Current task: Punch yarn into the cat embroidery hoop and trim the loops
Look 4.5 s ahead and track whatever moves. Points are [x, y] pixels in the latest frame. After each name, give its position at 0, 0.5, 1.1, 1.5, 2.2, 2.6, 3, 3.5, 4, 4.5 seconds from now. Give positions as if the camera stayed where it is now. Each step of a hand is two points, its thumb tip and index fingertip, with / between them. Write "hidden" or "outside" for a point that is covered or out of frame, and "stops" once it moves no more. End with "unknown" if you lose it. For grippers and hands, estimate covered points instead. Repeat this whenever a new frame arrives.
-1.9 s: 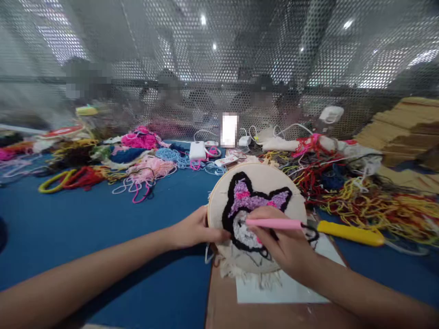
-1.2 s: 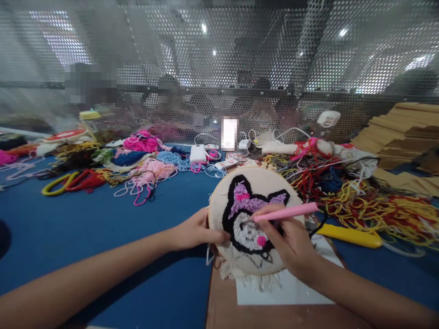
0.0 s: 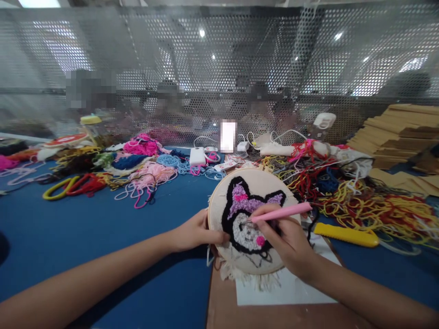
pink punch needle: [280, 213] [269, 234] [286, 218] [284, 218] [276, 218] [287, 217] [289, 219] [284, 214] [277, 223] [270, 229]
right hand: [260, 223]/[254, 219] [253, 234]/[243, 227] [262, 226]/[257, 220] [260, 226]/[255, 219] [254, 227]/[249, 223] [261, 225]/[256, 220] [262, 226]/[258, 221] [259, 221]/[257, 220] [255, 227]/[254, 224] [252, 230]/[249, 228]

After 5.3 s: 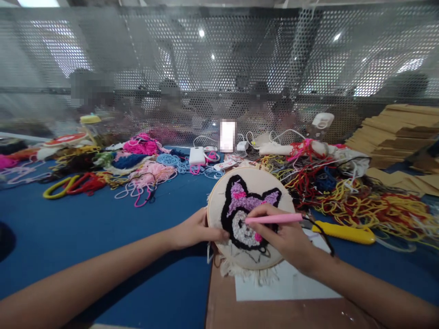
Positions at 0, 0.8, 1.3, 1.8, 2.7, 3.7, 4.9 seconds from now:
pink punch needle: [273, 218] [285, 213] [262, 220] [285, 202] [281, 210] [286, 208] hidden
right hand: [252, 223]/[249, 222] [259, 218]/[258, 219] [247, 224]/[248, 228] [264, 209]/[263, 214] [259, 216]/[257, 219] [259, 216]/[263, 222] unknown

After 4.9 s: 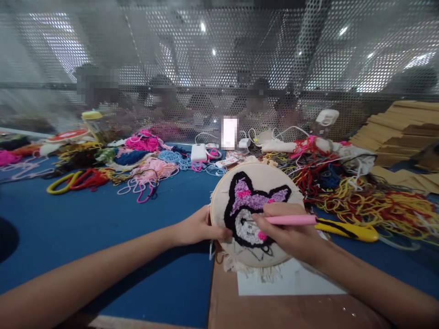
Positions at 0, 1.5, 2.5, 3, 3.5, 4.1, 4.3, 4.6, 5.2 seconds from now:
pink punch needle: hidden [268, 235] [289, 212] [289, 216] [279, 226] [280, 213] [288, 209] [290, 210] [275, 224]

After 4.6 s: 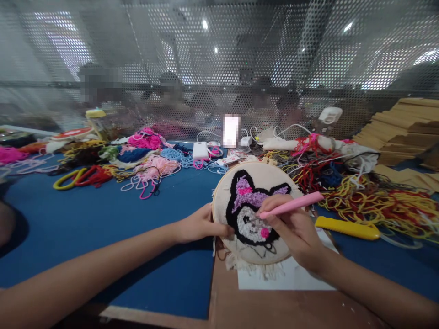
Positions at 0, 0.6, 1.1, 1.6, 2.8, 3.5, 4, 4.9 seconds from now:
pink punch needle: [290, 206] [275, 220] [284, 208] [288, 205] [288, 210] [270, 213] [283, 206] [271, 222]
right hand: [269, 216]/[265, 213] [256, 226]/[251, 225] [265, 218]/[260, 216] [268, 215]/[263, 212] [258, 216]/[263, 215] [248, 225]/[250, 224] [260, 216]/[259, 215] [251, 224]/[249, 222]

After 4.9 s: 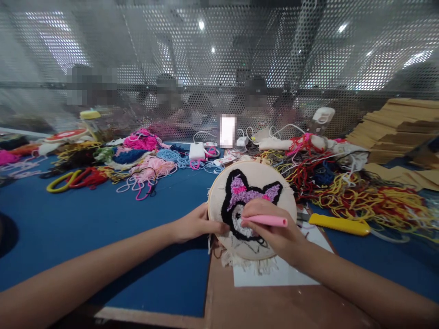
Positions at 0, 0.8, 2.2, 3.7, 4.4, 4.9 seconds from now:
pink punch needle: [265, 220] [281, 200] [280, 204] [247, 200] [277, 197] [271, 188]
right hand: [245, 223]/[243, 221] [258, 210]/[256, 210] [256, 213]/[256, 212] [241, 221]/[240, 215] [262, 206]/[255, 211] [259, 197]/[253, 203]

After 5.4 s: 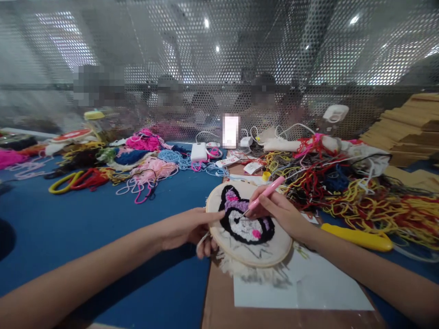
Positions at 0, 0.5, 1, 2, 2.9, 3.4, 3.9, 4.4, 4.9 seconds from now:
pink punch needle: [264, 196] [260, 199] [248, 202] [240, 197] [236, 190] [233, 188] stops
yellow utility knife: [354, 238] [354, 238] [354, 238] [337, 231] [319, 230] [269, 239] [265, 237] stops
left hand: [226, 216]/[225, 240] [231, 200]/[232, 199] [267, 195]/[270, 196] [248, 187]/[265, 185] [242, 202]/[249, 200] [240, 196]/[247, 188] [240, 196]/[246, 185] [238, 191]/[243, 191] [238, 191]/[240, 193]
right hand: [258, 195]/[256, 201] [254, 202]/[251, 206] [243, 207]/[245, 214] [332, 235]/[328, 227] [305, 234]/[300, 223] [267, 243]/[258, 240] [261, 243]/[251, 233] [260, 243]/[253, 235] [261, 244]/[255, 238]

